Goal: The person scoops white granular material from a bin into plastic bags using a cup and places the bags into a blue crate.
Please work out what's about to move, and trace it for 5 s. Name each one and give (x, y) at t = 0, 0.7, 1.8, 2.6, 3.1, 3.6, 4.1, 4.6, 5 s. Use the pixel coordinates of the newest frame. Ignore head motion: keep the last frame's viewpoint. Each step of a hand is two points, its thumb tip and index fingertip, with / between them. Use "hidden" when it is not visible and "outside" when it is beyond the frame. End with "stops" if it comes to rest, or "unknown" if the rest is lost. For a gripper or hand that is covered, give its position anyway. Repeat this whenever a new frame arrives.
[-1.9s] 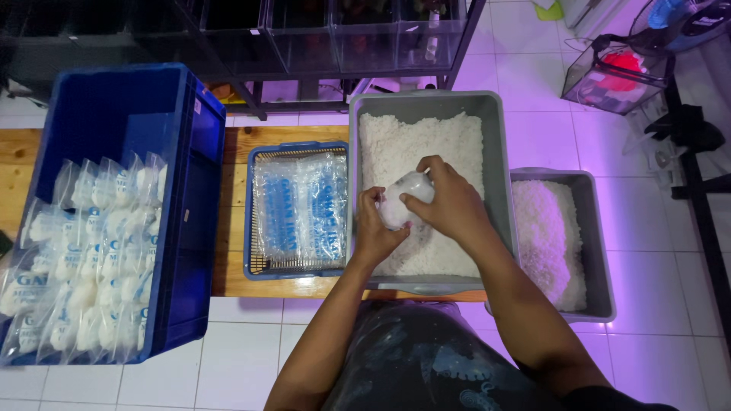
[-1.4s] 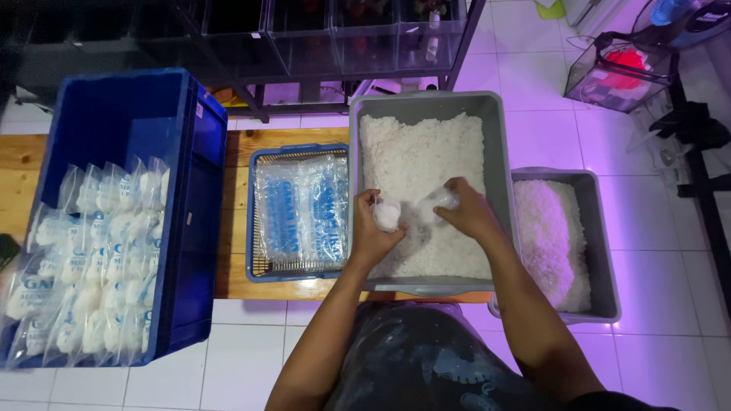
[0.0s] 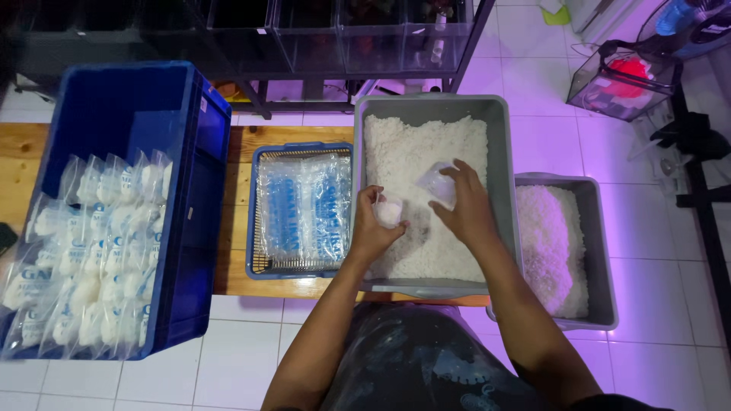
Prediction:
clear zip bag with blue print: (389, 212) (398, 218) (419, 223) (420, 224) (415, 227) (411, 229) (409, 228) (408, 231) (407, 236)
left hand: (405, 227)/(378, 190) (417, 234)/(387, 189) (403, 205)/(410, 202) (420, 221)/(418, 212) (409, 221)/(409, 220) (401, 224)/(401, 219) (397, 221)/(395, 222) (392, 227)/(397, 224) (397, 233)/(401, 228)
right hand: (433, 201)/(442, 170) (395, 249)/(410, 239) (429, 217)/(426, 196) (436, 206)/(436, 210) (426, 215)/(427, 214) (419, 220)/(422, 213) (422, 219)/(423, 217) (415, 226)/(415, 218) (409, 226)/(411, 226)

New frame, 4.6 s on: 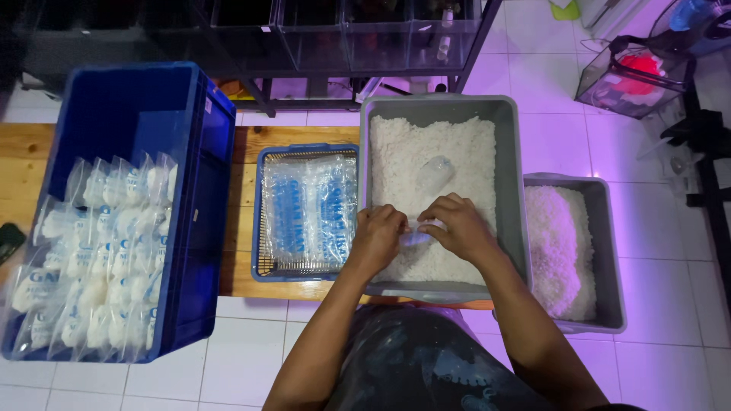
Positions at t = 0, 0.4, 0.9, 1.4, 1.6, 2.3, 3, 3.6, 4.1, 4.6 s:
clear zip bag with blue print: (415, 235) (412, 240) (376, 234) (299, 235) (271, 245) (97, 238) outside outside (30, 181) (58, 183)
left hand: (398, 231)/(403, 228) (404, 237)/(407, 232) (368, 227)/(369, 231) (302, 221)/(301, 226) (272, 224)/(264, 224) (108, 231)/(119, 217) outside outside (58, 183)/(47, 184) (75, 187)/(67, 186)
right hand: (422, 230)/(422, 223) (416, 230)/(418, 230) (398, 217)/(397, 228) (318, 223)/(314, 207) (296, 218)/(288, 217) (125, 195)/(130, 203) outside outside (28, 168)/(45, 167) (57, 177)/(81, 173)

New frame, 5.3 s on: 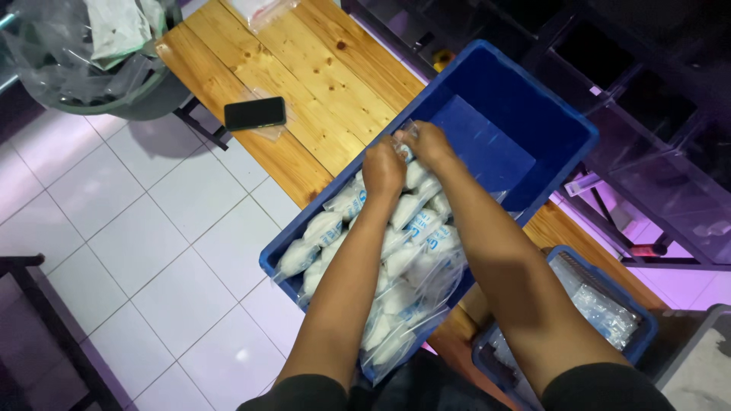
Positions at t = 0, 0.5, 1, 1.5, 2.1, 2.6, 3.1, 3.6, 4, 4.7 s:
left hand: (402, 154)/(393, 149) (396, 156)/(400, 152) (396, 206)/(366, 157) (396, 207)/(357, 161) (397, 208)/(358, 162) (397, 209)/(357, 161) (394, 208)/(356, 161) (396, 205)/(360, 160) (395, 205)/(361, 159) (470, 319)/(488, 262)
right hand: (395, 134)/(404, 137) (426, 115)/(417, 123) (412, 123)/(408, 141) (395, 135)/(397, 152) (394, 138)/(391, 156) (390, 143)/(398, 158) (391, 157)/(398, 172) (425, 168)/(431, 179) (415, 172)/(424, 186) (478, 212)/(463, 197)

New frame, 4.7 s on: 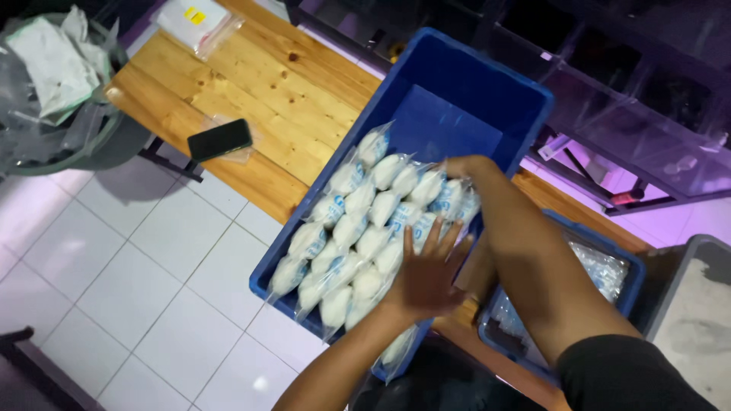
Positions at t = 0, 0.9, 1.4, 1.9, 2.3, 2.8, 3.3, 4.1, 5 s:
clear zip bag with blue print: hidden hidden hidden hidden hidden hidden (585, 308) (634, 332) outside
left hand: (465, 296)/(471, 238) (471, 254)/(458, 186) (481, 231)/(457, 183) (569, 261)/(564, 226) (678, 338)/(661, 302) (659, 333)/(636, 304) (586, 313)/(575, 295) (640, 318)/(629, 294) outside
right hand: (457, 192)/(439, 181) (427, 179)/(433, 192) (454, 144)/(452, 142) (599, 285)/(585, 246) (722, 367)/(696, 324) (723, 372)/(685, 327) (589, 312)/(605, 296) (661, 329)/(660, 323) outside

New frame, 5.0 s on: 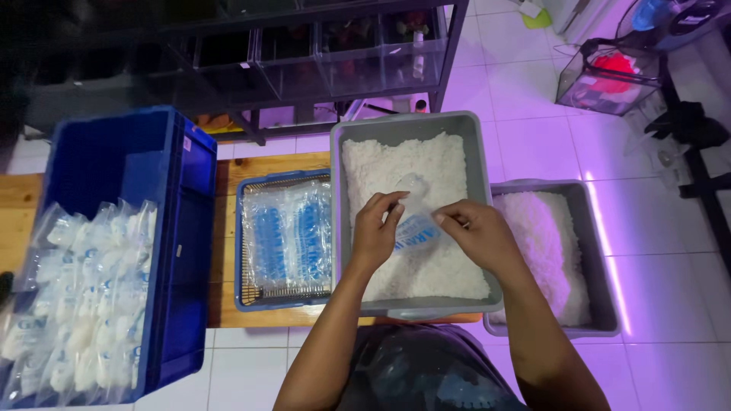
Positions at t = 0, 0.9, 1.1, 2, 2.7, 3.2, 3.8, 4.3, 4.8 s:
clear plastic cup: (411, 190) (411, 190) (411, 190) (411, 190) (406, 190) (373, 184) (357, 157) (362, 182) (378, 229)
clear zip bag with blue print: (416, 232) (398, 222) (385, 250) (382, 279) (350, 267) (354, 219) (346, 212) (342, 206) (335, 224)
left hand: (400, 205)/(407, 194) (386, 240)/(382, 244) (377, 254)/(371, 255) (392, 296)/(382, 245) (376, 278)/(350, 238) (377, 233)/(351, 194) (368, 224)/(343, 189) (365, 221)/(340, 184) (359, 241)/(335, 196)
right hand: (435, 216)/(434, 214) (394, 251)/(398, 248) (399, 247)/(394, 247) (384, 279)/(381, 268) (395, 202)/(408, 183) (372, 180)/(381, 164) (356, 164)/(353, 134) (362, 191)/(352, 169) (373, 240)/(365, 223)

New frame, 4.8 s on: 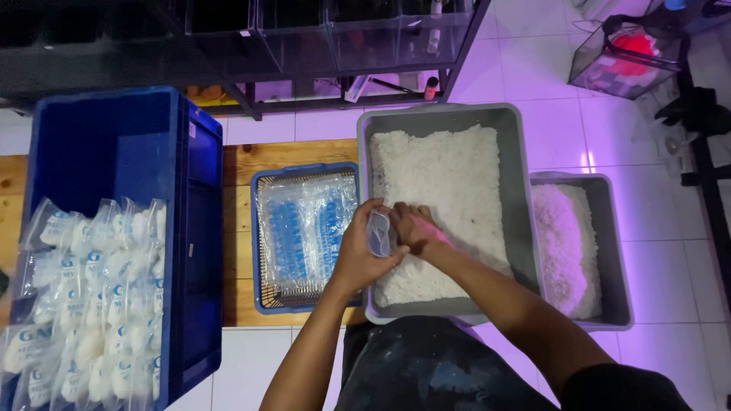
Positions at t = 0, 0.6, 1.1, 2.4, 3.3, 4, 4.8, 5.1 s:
clear plastic cup: (401, 223) (406, 229) (412, 235) (382, 164) hidden (424, 189) (397, 145) (386, 150)
clear zip bag with blue print: (379, 233) (385, 255) (395, 250) (382, 203) (398, 251) (400, 241) (398, 209) (398, 181)
left hand: (406, 252)/(379, 201) (411, 274)/(388, 223) (419, 268)/(393, 215) (403, 219)/(377, 175) (421, 269)/(397, 218) (424, 262)/(399, 208) (421, 226)/(398, 179) (417, 199)/(396, 153)
right hand: (398, 236)/(389, 217) (421, 286)/(412, 267) (421, 257)/(414, 219) (362, 154)/(381, 159) (424, 279)/(424, 268) (435, 202)/(423, 171) (403, 149)/(391, 134) (395, 165)/(389, 140)

